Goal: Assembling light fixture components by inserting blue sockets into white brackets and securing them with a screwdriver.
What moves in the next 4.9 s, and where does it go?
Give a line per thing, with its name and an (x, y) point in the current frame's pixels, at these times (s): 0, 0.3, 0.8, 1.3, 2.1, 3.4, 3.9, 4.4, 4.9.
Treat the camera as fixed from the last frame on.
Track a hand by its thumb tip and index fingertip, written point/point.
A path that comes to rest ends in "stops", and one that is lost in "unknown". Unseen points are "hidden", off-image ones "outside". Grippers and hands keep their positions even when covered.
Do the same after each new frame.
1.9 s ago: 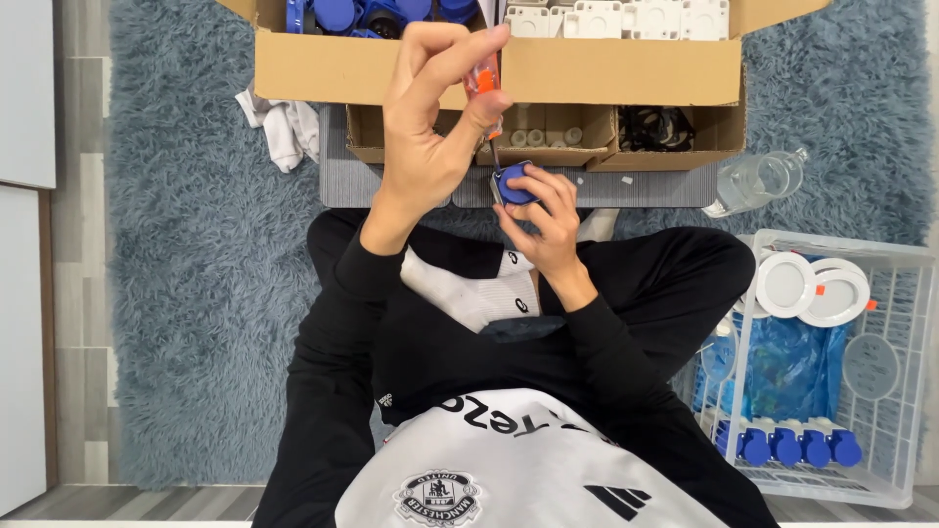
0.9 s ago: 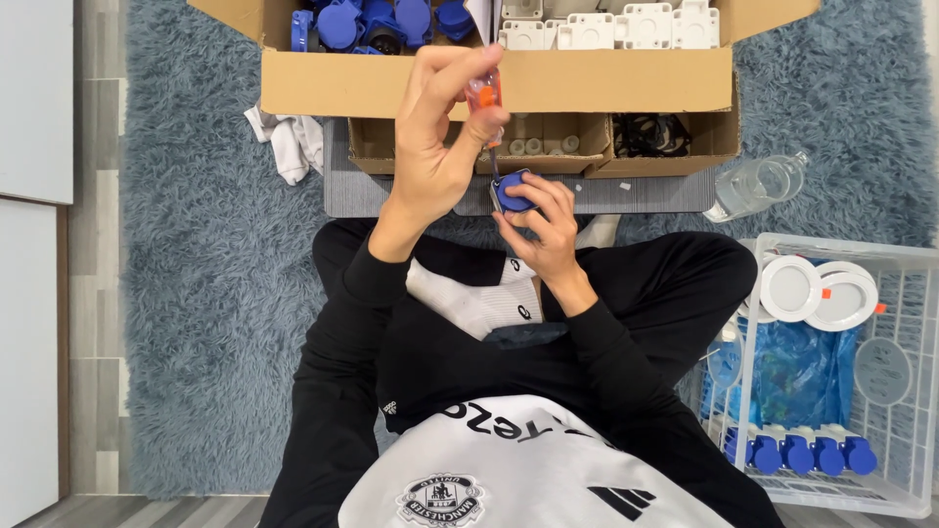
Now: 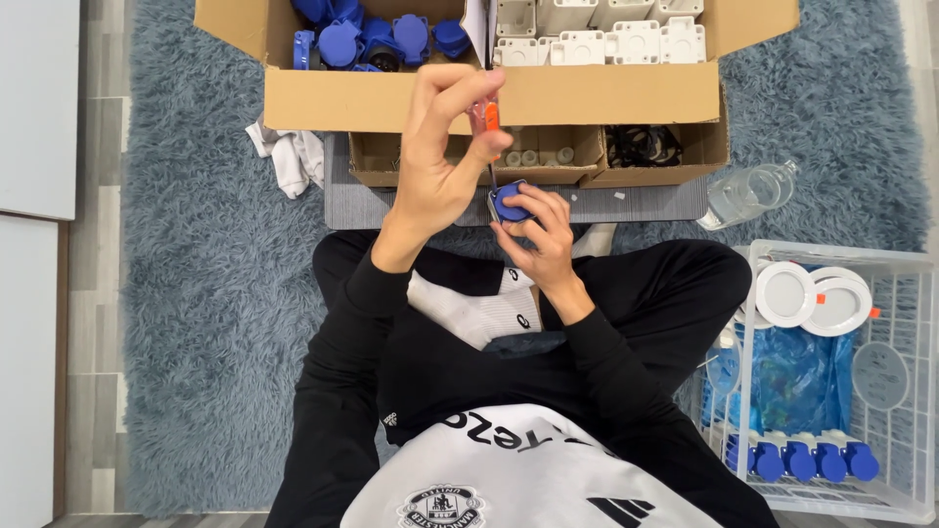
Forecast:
left hand: (510, 133)/(501, 76) (490, 124)/(497, 76) (492, 120)/(501, 71) (488, 116)/(502, 72) (506, 127)/(494, 70) (498, 128)/(499, 75) (502, 128)/(494, 71) (511, 135)/(502, 78) (501, 130)/(497, 81)

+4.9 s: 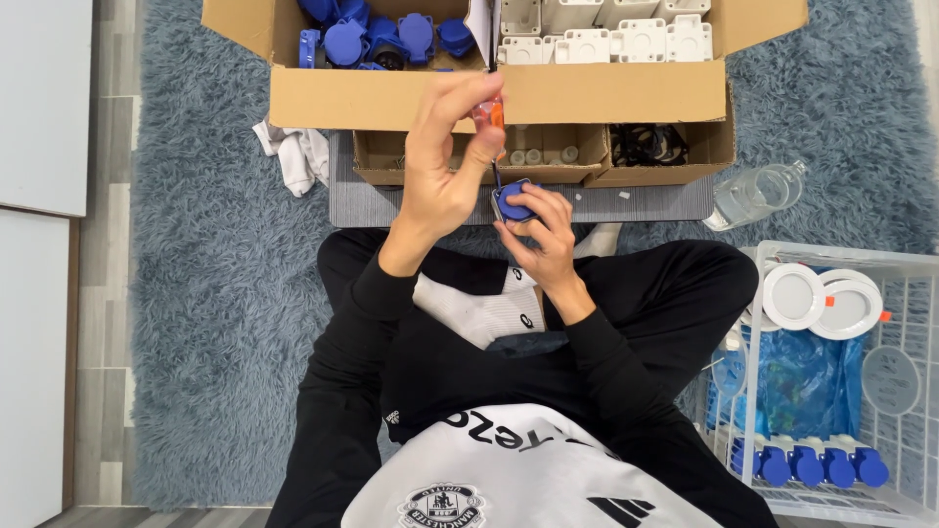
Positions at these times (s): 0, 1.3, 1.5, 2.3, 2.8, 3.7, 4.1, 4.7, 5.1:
orange-handled screwdriver: (493, 126) (494, 143) (498, 145) (494, 145) stops
left hand: (504, 132)/(500, 83) (506, 139)/(512, 96) (508, 143)/(517, 109) (496, 136)/(511, 97) (509, 143)/(511, 101) (499, 141)/(504, 93) (495, 138)/(501, 89) (492, 134)/(502, 89) (486, 132)/(495, 84)

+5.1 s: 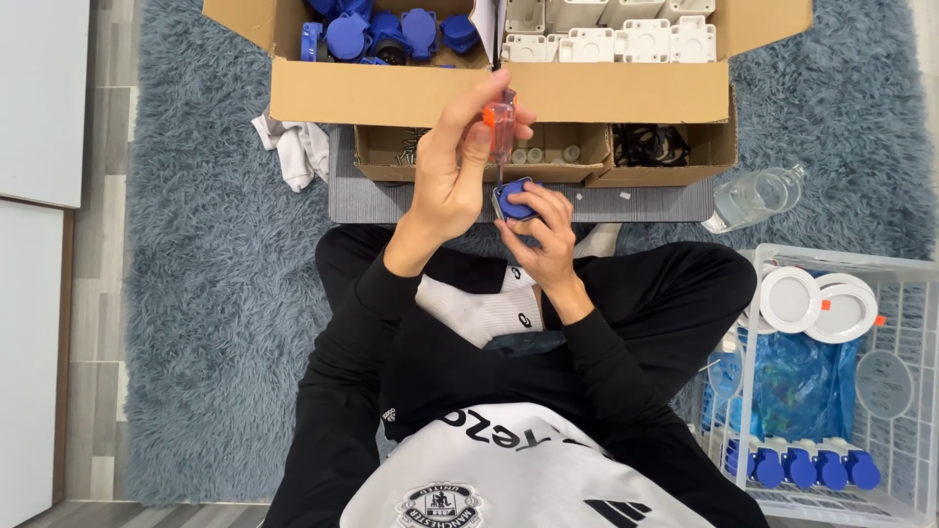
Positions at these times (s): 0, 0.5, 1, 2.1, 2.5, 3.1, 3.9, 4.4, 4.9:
orange-handled screwdriver: (502, 138) (499, 138) (472, 166) (512, 325) (507, 331) (492, 326) stops
blue socket with white bracket: (516, 201) (516, 200) (518, 197) (523, 200) (535, 229) (511, 294) (508, 294) (508, 293) (518, 294)
left hand: (492, 128)/(503, 79) (509, 140)/(506, 79) (506, 169)/(492, 112) (511, 319)/(522, 329) (517, 355)/(517, 337) (481, 277)/(506, 263) (493, 289)/(500, 261) (500, 301)/(500, 264) (515, 329)/(508, 270)
right hand: (498, 222)/(514, 237) (497, 221)/(514, 236) (499, 216)/(511, 221) (507, 220)/(547, 187) (523, 246)/(562, 208) (505, 317)/(527, 268) (510, 316)/(520, 267) (513, 318)/(523, 263) (525, 307)/(527, 270)

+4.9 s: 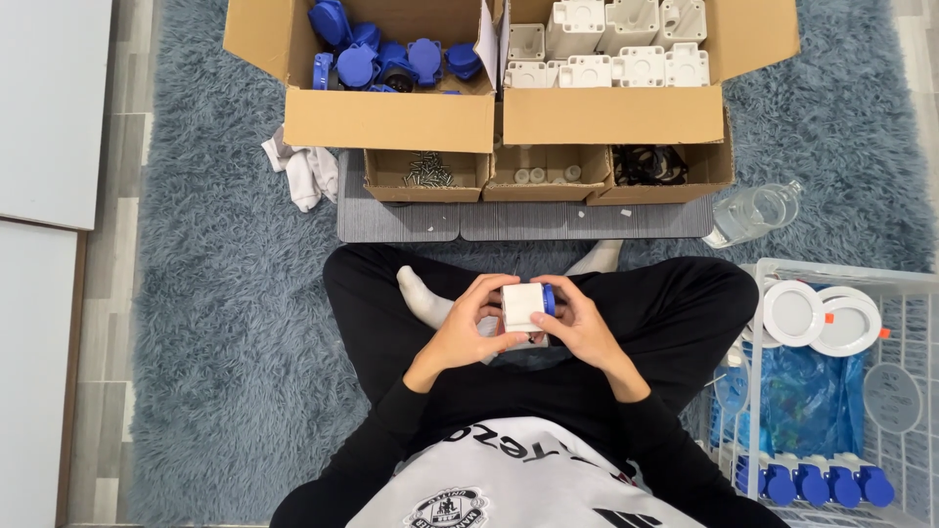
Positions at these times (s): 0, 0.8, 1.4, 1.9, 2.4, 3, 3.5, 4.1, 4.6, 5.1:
left hand: (525, 339)/(517, 281) (526, 316)/(521, 278) (496, 287)/(517, 276) (519, 319)/(515, 278) (514, 315)/(515, 270) (521, 326)/(516, 275) (505, 300)/(512, 272) (523, 328)/(516, 275) (513, 315)/(512, 277) (526, 320)/(526, 273)
right hand: (534, 318)/(535, 281) (551, 289)/(538, 266) (528, 322)/(531, 284) (549, 297)/(537, 267) (537, 320)/(541, 270) (542, 305)/(534, 266) (526, 319)/(533, 272) (533, 302)/(530, 273) (521, 324)/(521, 279) (540, 287)/(528, 254)

